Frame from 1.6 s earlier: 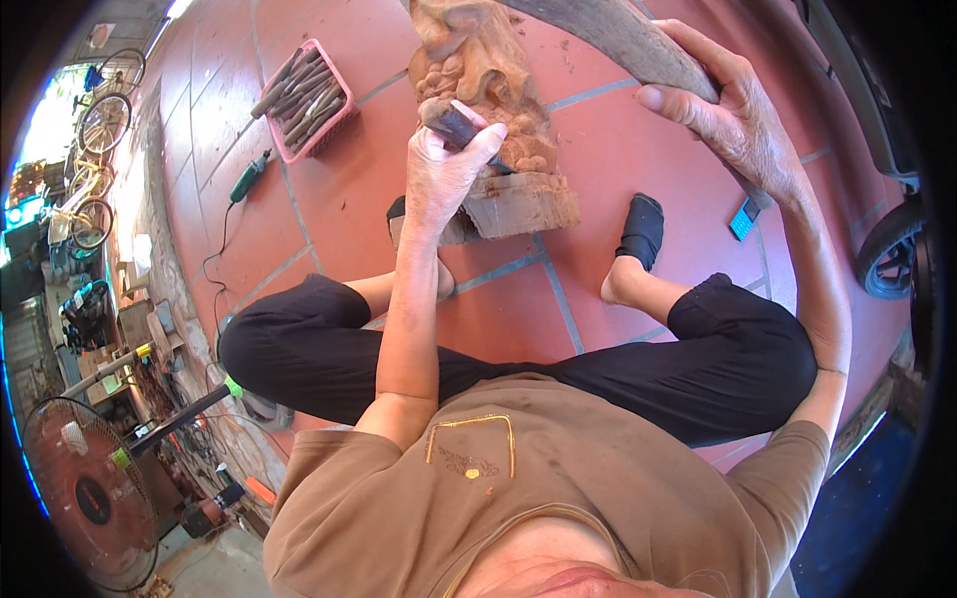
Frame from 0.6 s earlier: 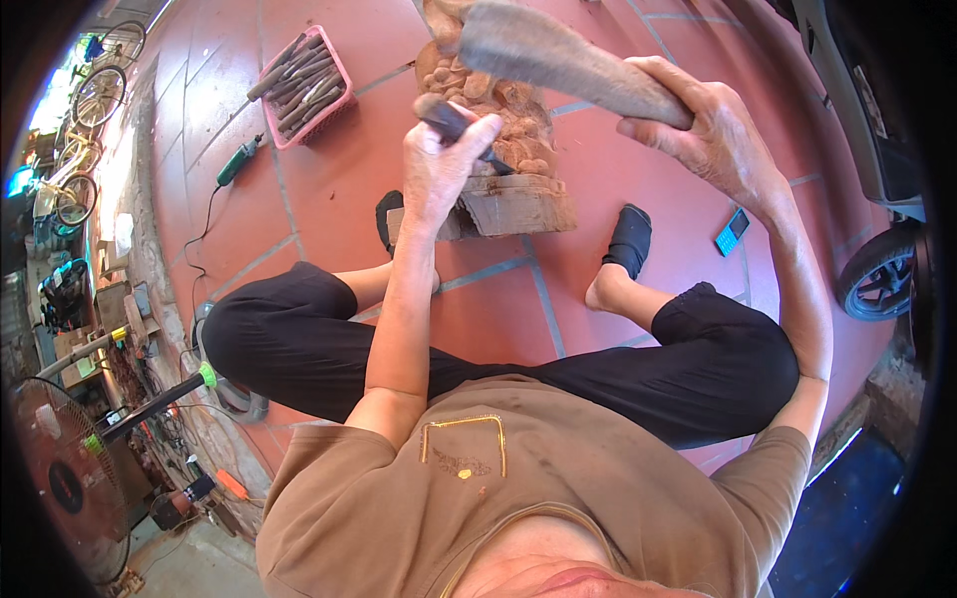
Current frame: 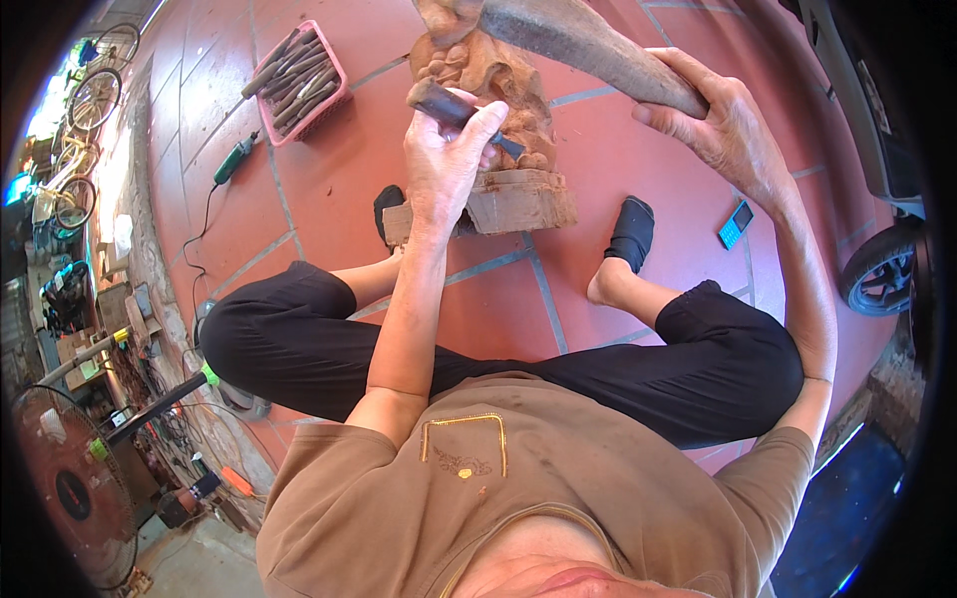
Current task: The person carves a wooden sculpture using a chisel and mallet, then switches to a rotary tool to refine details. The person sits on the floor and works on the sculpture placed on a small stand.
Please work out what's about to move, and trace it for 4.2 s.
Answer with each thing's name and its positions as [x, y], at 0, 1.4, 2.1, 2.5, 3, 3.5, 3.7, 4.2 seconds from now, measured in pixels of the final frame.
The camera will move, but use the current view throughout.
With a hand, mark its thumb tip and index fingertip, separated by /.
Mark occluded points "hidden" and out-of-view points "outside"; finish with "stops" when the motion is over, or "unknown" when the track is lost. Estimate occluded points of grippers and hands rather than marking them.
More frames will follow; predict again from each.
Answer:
dark-handled wood chisel: [464, 118] [530, 105] [476, 125] [328, 121] [387, 118] [393, 110] stops
long wooden mallet stick: [621, 63] [620, 82] [657, 114] [645, 114] [665, 106] [657, 92] [659, 90] [676, 97]
left hand: [495, 105]/[481, 106] [551, 126]/[511, 99] [502, 117]/[491, 119] [312, 96]/[317, 103] [383, 91]/[393, 108] [392, 87]/[398, 97] [397, 83]/[405, 97] [399, 87]/[410, 100]
right hand: [635, 121]/[639, 65] [642, 127]/[632, 83] [643, 117]/[645, 103] [639, 125]/[643, 108] [641, 88]/[638, 92] [631, 70]/[628, 78] [634, 67]/[630, 73] [650, 68]/[643, 69]

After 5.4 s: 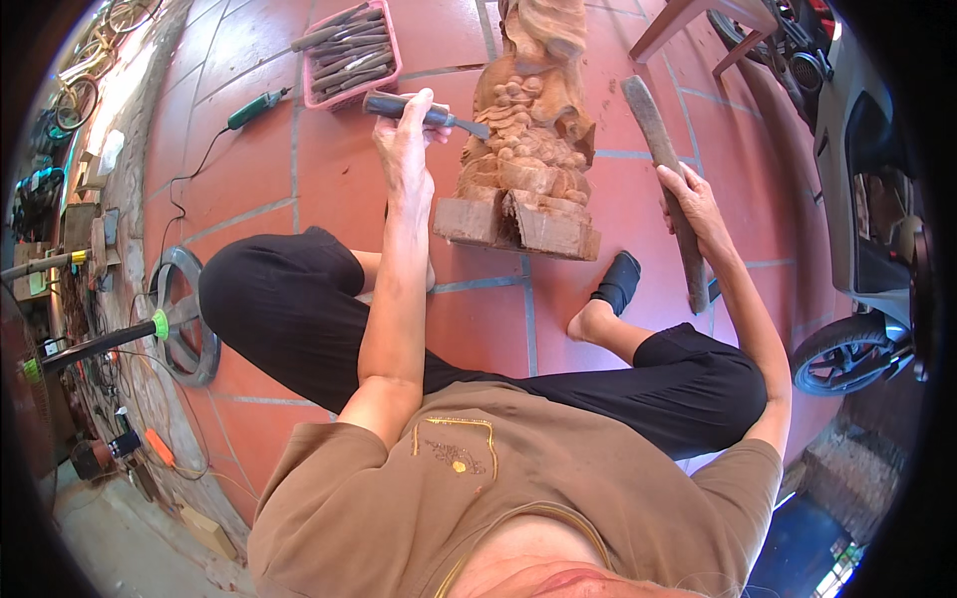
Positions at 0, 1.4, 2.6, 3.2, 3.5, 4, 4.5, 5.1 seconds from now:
dark-handled wood chisel: [426, 114] [483, 105] [489, 84] [485, 89] [529, 75] [621, 110] [713, 135] [664, 36]
long wooden mallet stick: [671, 187] [688, 203] [672, 196] [664, 194] [676, 199] [648, 247] stops
left hand: [425, 93]/[427, 98] [501, 98]/[495, 96] [506, 72]/[499, 79] [497, 73]/[497, 82] [540, 56]/[540, 67] [633, 91]/[628, 103] [735, 130]/[720, 138] [687, 54]/[671, 45]
right hand: [661, 167]/[659, 177] [660, 176]/[660, 188] [650, 176]/[652, 191] [649, 178]/[652, 191] [662, 186]/[661, 189] [636, 244]/[649, 233] [653, 230]/[662, 216] [607, 250]/[583, 178]

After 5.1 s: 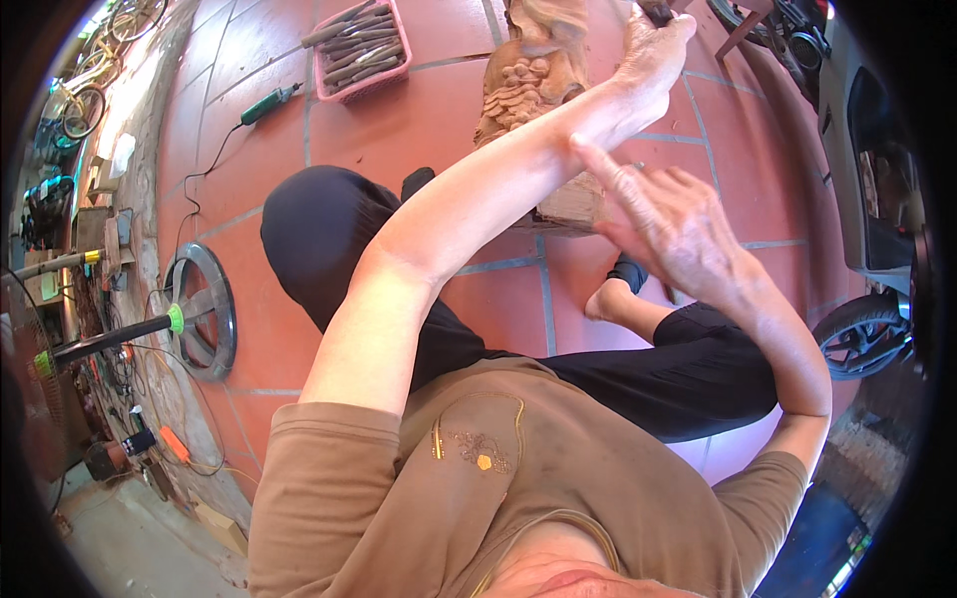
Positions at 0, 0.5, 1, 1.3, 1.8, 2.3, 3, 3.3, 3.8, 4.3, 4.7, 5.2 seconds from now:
dark-handled wood chisel: [659, 12] [664, 23] [672, 28] [670, 35] [681, 55] [667, 69] [483, 55] [485, 63] [484, 74] [524, 18] [515, 43] [515, 47]
left hand: [682, 27]/[667, 20] [686, 28]/[676, 23] [694, 34]/[682, 25] [697, 54]/[676, 44] [702, 76]/[677, 56] [676, 86]/[655, 59] [498, 35]/[493, 39] [505, 54]/[495, 51] [492, 59]/[490, 62] [537, 22]/[532, 16] [541, 47]/[537, 43] [539, 50]/[536, 48]
right hand: [619, 210]/[591, 132] [582, 261]/[516, 198] [606, 214]/[554, 143] [624, 187]/[618, 95] [589, 247]/[532, 190] [672, 156]/[684, 79] [672, 146]/[665, 124] [624, 155]/[617, 140] [615, 138]/[605, 129] [582, 112]/[584, 83] stops

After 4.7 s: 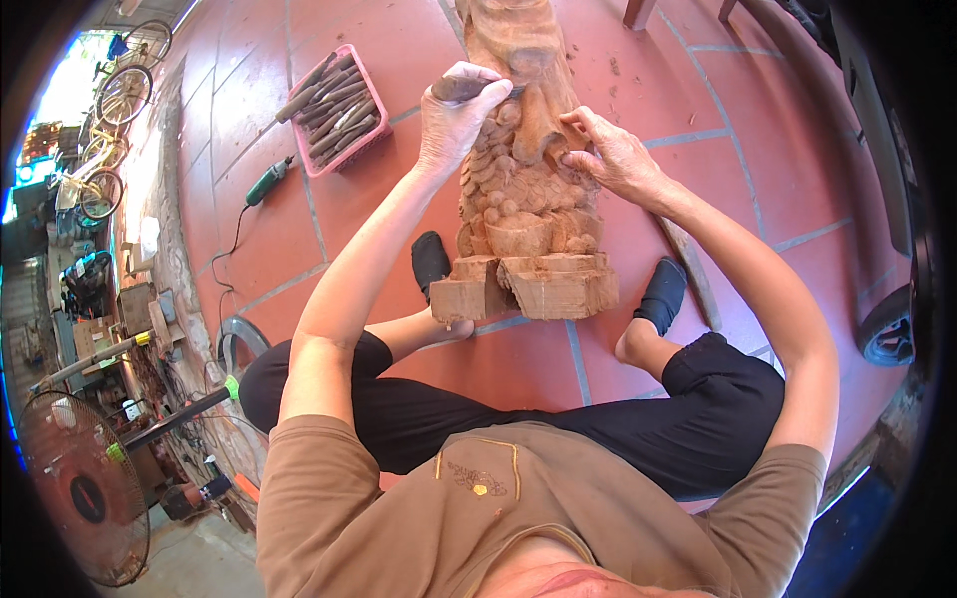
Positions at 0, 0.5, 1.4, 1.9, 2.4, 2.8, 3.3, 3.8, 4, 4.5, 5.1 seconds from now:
dark-handled wood chisel: [473, 91] [473, 95] [460, 91] [455, 71] [364, 77] [385, 48] [394, 46] [405, 6] outside [426, 3] [377, 48]
left hand: [505, 87]/[499, 84] [504, 91]/[500, 90] [493, 88]/[492, 87] [494, 77]/[489, 79] [416, 76]/[416, 78] [454, 47]/[453, 46] [454, 38]/[454, 43] outside/[457, 5] outside [473, 1]/[464, 13] [436, 41]/[435, 47]
right hand: [564, 160]/[566, 118] [567, 156]/[569, 119] [568, 158]/[568, 119] [566, 157]/[568, 121] [568, 159]/[570, 116] [577, 162]/[579, 115] [582, 169]/[580, 118] [579, 168]/[580, 118] [581, 168]/[581, 119] [582, 168]/[582, 119] [588, 163]/[580, 114]

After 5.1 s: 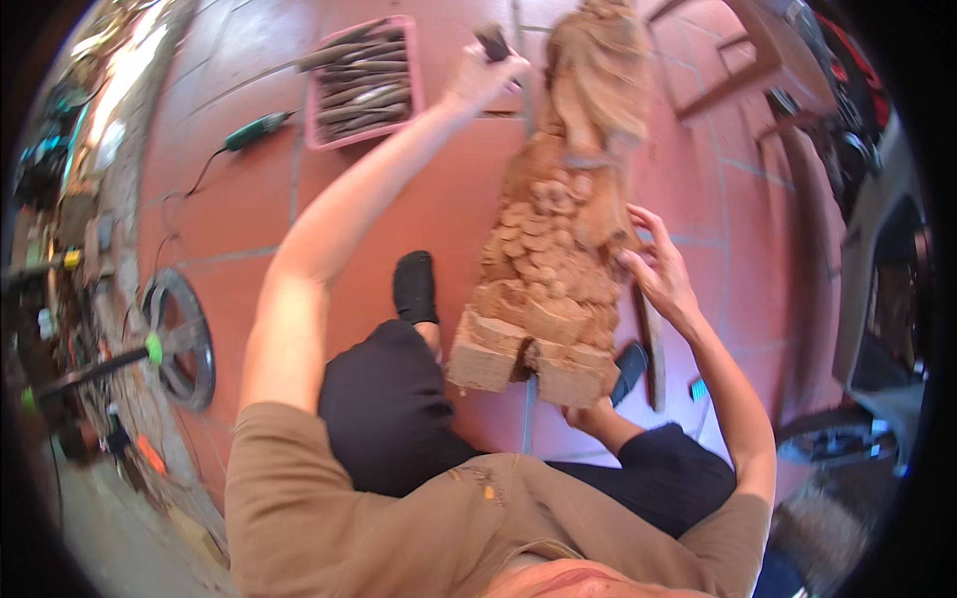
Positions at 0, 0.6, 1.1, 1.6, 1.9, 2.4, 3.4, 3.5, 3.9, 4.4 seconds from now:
dark-handled wood chisel: [498, 54] [385, 160] [380, 116] [400, 102] stops
green corded rotary tool: [256, 130] [256, 130] [256, 130] [256, 130] [256, 130] [256, 130] [273, 136] [269, 145] [261, 162] [314, 168]
left hand: [531, 69]/[524, 72] [396, 161]/[405, 151] [383, 113]/[387, 93] [367, 146]/[353, 135] [369, 141]/[357, 136] [312, 139]/[309, 118] [268, 144]/[267, 130] [270, 156]/[265, 142] [275, 174]/[255, 169] [326, 216]/[320, 158]
right hand: [623, 258]/[634, 210] [628, 256]/[640, 211] [635, 258]/[646, 214] [646, 254]/[649, 212] [645, 254]/[655, 201] [624, 246]/[644, 191] [632, 275]/[664, 213] [626, 270]/[659, 207] [619, 255]/[643, 195] [651, 211]/[650, 159]

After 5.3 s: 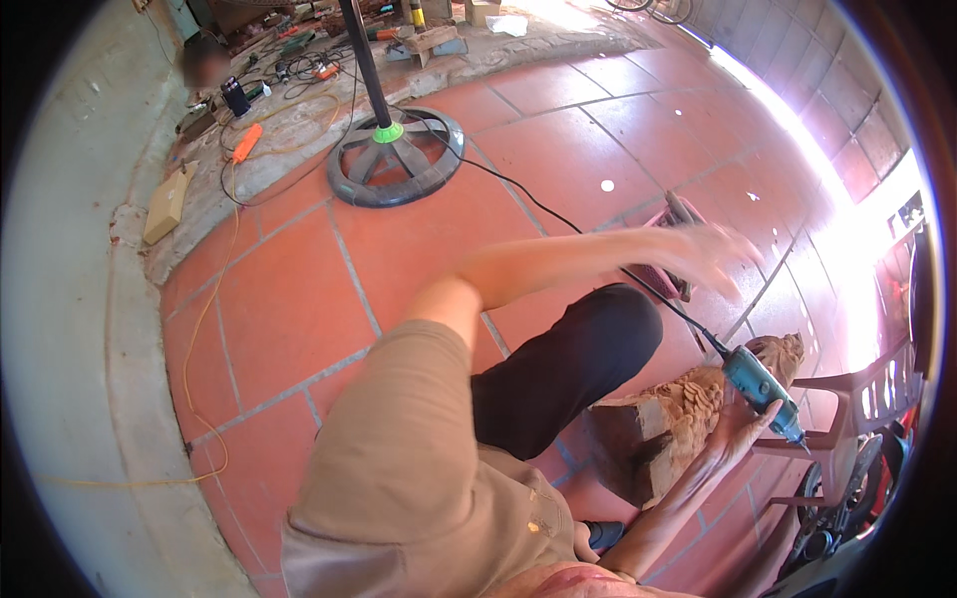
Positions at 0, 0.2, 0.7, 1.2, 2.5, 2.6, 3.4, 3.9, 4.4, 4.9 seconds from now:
green corded rotary tool: [763, 392] [763, 387] [772, 385] [784, 402] hidden hidden [771, 397] [735, 387] [729, 406] [728, 396]
left hand: [727, 304]/[750, 261] [565, 199]/[591, 180] [543, 211]/[541, 196] [572, 179]/[564, 172] [758, 255]/[762, 236] [765, 261]/[770, 241] [623, 207]/[626, 195] [622, 239]/[636, 230] [729, 336]/[735, 336] [706, 373]/[728, 363]
right hand: [779, 401]/[771, 375] [778, 396]/[770, 374] [791, 398]/[783, 376] [799, 416]/[793, 393] unknown

